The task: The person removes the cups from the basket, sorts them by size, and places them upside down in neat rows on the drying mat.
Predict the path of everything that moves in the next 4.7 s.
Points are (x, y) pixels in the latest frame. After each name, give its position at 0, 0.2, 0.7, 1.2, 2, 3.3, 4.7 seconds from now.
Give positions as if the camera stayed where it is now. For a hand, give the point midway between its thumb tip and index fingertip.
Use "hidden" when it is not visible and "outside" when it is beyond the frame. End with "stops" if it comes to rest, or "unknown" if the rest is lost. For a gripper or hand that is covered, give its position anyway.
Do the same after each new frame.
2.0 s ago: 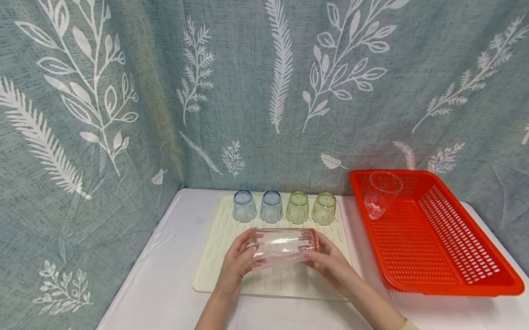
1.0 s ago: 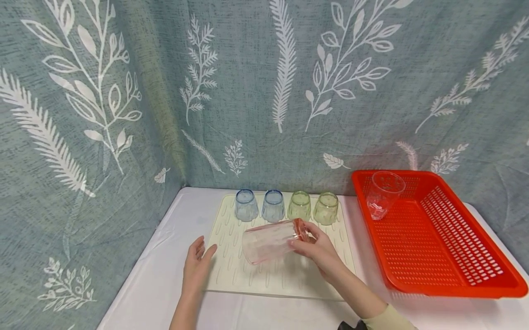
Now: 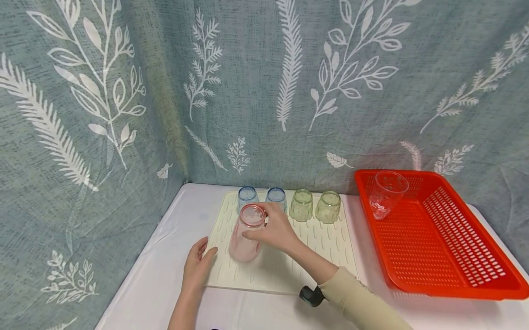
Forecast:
tall pink glass: (248, 233) (244, 233) (239, 233) stops
right hand: (239, 217) (233, 218) (226, 218) (224, 220) (247, 216) (372, 163) (380, 195)

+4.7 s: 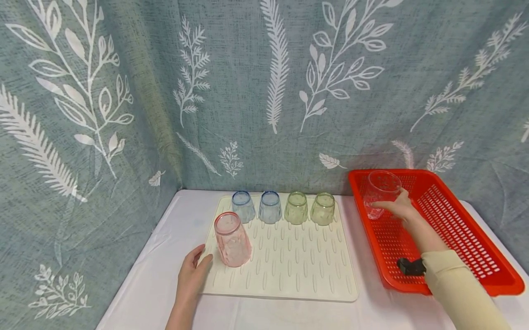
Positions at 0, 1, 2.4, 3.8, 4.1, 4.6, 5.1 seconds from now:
tall clear glass: (380, 194) (380, 194) (376, 182) (312, 243) (312, 246) (303, 253) (293, 263)
right hand: (374, 195) (367, 195) (359, 183) (302, 238) (301, 241) (297, 250) (287, 258)

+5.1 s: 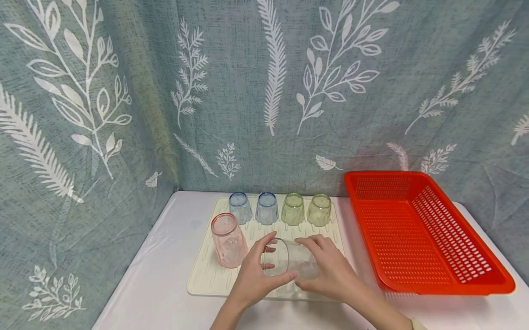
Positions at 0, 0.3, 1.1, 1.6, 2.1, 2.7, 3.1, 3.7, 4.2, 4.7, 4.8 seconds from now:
tall clear glass: (291, 259) (291, 261) (292, 248) (293, 250) (293, 250) (298, 233) (291, 230) (276, 238) (273, 241) (276, 241) (277, 241)
left hand: (275, 247) (274, 247) (254, 238) (253, 239) (255, 241) (209, 244) (193, 240) (195, 244) stops
right hand: (285, 257) (284, 257) (302, 238) (300, 244) (301, 242) (305, 223) (294, 215) (269, 221) (262, 228) stops

